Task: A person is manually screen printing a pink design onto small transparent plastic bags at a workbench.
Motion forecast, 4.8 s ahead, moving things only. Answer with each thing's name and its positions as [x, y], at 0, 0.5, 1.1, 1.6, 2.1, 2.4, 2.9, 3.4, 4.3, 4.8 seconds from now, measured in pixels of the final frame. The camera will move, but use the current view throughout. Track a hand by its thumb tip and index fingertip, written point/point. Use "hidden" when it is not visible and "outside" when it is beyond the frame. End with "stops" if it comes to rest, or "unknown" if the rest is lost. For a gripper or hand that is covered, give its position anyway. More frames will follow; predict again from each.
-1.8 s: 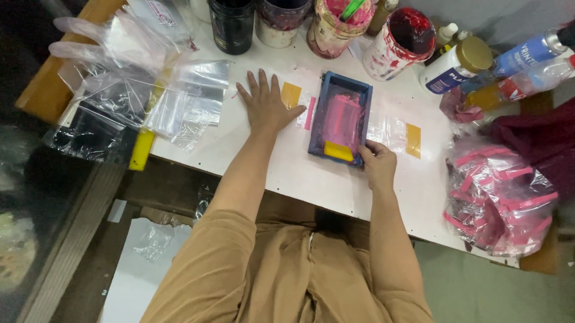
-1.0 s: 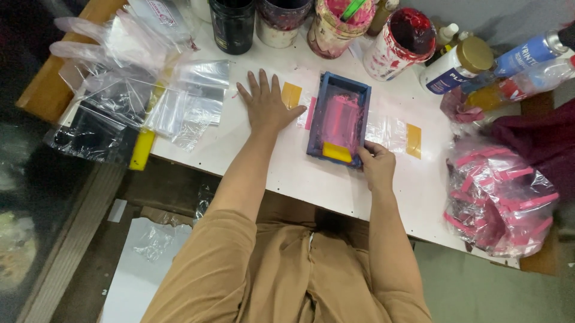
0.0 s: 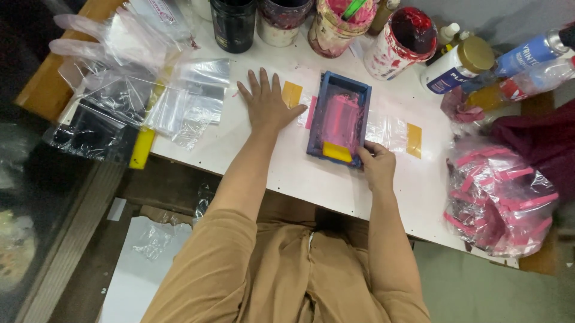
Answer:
right hand: [352, 146]/[359, 141] [352, 145]/[359, 140] [354, 147]/[360, 141] [355, 147]/[360, 141] [392, 143]/[403, 132] [385, 153]/[400, 143] [391, 147]/[404, 136] [389, 137]/[395, 126] [394, 138]/[400, 128] [403, 145]/[402, 132]

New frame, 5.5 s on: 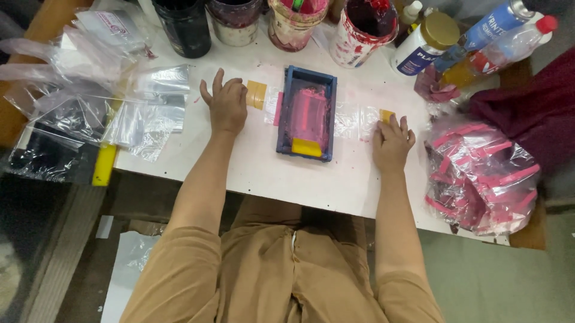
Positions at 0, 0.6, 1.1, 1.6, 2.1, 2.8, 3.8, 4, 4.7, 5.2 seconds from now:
small yellow squeegee: [306, 147] [306, 147] [306, 147] [306, 147] [306, 147] [303, 147] [326, 107] [319, 102] [312, 90] [310, 91]
left hand: [244, 87]/[245, 93] [247, 87]/[243, 100] [249, 93]/[245, 100] [256, 93]/[247, 101] [285, 128]/[278, 85] [286, 148]/[291, 93] [265, 133]/[291, 94] [266, 132]/[291, 94] [267, 124]/[292, 94] [269, 124]/[290, 95]
right hand: [378, 130]/[376, 124] [379, 126]/[380, 121] [378, 126]/[382, 121] [378, 126]/[382, 121] [350, 134]/[349, 128] [305, 159]/[303, 150] [332, 107]/[331, 100] [324, 101]/[321, 94] [321, 91]/[318, 84] [320, 92]/[315, 88]

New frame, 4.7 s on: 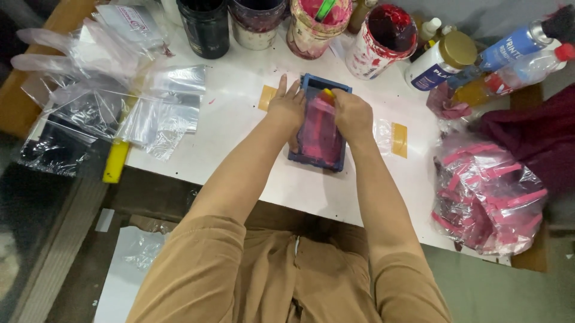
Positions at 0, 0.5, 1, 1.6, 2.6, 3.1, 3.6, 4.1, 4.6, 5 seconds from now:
small yellow squeegee: [328, 96] [326, 97] [322, 105] [320, 103] [324, 102] [320, 103] [319, 106] [319, 110] [315, 132] [313, 143]
left hand: [282, 127]/[308, 99] [284, 128]/[306, 100] [281, 136]/[306, 99] [281, 142]/[305, 99] [282, 142]/[305, 99] [285, 145]/[304, 98] [285, 146]/[304, 98] [286, 146]/[303, 99] [278, 135]/[306, 101] [281, 134]/[306, 99]
right hand: [336, 97]/[333, 91] [335, 98]/[330, 94] [328, 104]/[324, 101] [326, 103]/[322, 98] [329, 102]/[325, 98] [326, 102]/[322, 105] [326, 106]/[320, 111] [327, 111]/[321, 114] [324, 137]/[317, 138] [323, 151]/[318, 150]

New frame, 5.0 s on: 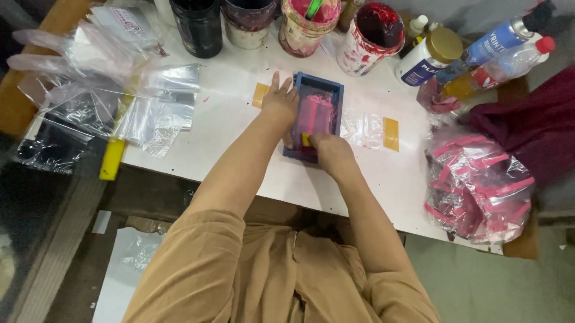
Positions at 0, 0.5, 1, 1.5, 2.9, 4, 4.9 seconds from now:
small yellow squeegee: [308, 140] [316, 139] [312, 143] [329, 105] [315, 100] [316, 102] [312, 113]
left hand: [276, 130]/[300, 96] [274, 130]/[300, 96] [273, 132]/[299, 97] [290, 148]/[296, 97] [297, 130]/[299, 98] [294, 138]/[302, 91] [295, 138]/[298, 98]
right hand: [318, 147]/[313, 146] [325, 140]/[322, 144] [321, 145]/[313, 140] [335, 107]/[332, 99] [320, 101]/[314, 98] [321, 104]/[315, 100] [317, 117]/[312, 116]

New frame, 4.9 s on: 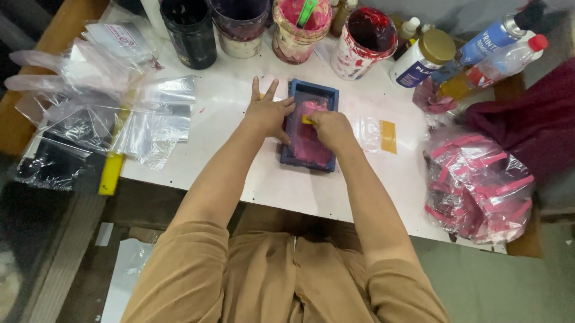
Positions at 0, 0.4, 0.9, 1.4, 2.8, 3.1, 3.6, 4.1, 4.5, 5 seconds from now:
small yellow squeegee: [309, 119] [307, 144] [307, 144] [311, 151] [330, 107] [319, 106] [312, 108] [309, 115] [306, 141] [312, 155]
left hand: [293, 146]/[295, 106] [293, 146]/[294, 105] [298, 144]/[301, 105] [289, 154]/[294, 104] [290, 142]/[295, 100] [290, 143]/[294, 100] [291, 141]/[295, 100] [291, 141]/[294, 99] [292, 140]/[293, 99] [281, 101]/[271, 79]
right hand: [315, 124]/[310, 122] [314, 148]/[307, 146] [313, 146]/[308, 146] [319, 149]/[313, 148] [333, 110]/[331, 103] [325, 110]/[320, 103] [318, 110]/[316, 108] [314, 119]/[313, 118] [313, 145]/[309, 145] [321, 155]/[319, 145]

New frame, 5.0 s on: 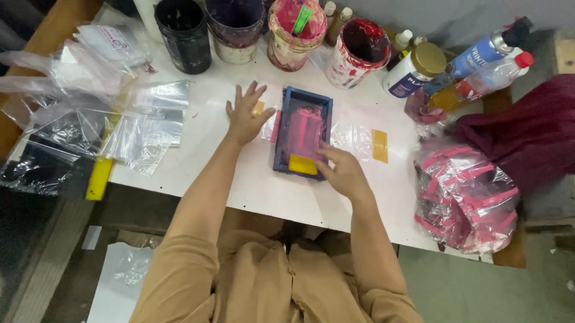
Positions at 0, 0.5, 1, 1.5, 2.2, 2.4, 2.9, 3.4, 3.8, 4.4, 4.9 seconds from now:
blue screen printing frame: [304, 133] [304, 133] [305, 132] [306, 132] [307, 127] [307, 128] [308, 127] [307, 128] [308, 127] [334, 127] [395, 136]
left hand: [276, 109]/[267, 87] [263, 111]/[263, 108] [271, 113]/[273, 107] [274, 113]/[277, 114] [263, 121]/[270, 118] [264, 129]/[272, 120] [262, 129]/[270, 108] [265, 128]/[268, 124] [264, 131]/[266, 124] [262, 133]/[266, 124] [258, 117]/[256, 105]
right hand: [316, 163]/[314, 153] [333, 150]/[336, 148] [324, 153]/[334, 142] [323, 154]/[331, 143] [323, 152]/[329, 140] [322, 151]/[329, 139] [323, 151]/[329, 140] [323, 151]/[329, 140] [323, 151]/[329, 139] [350, 151]/[354, 141] [396, 163]/[404, 156]

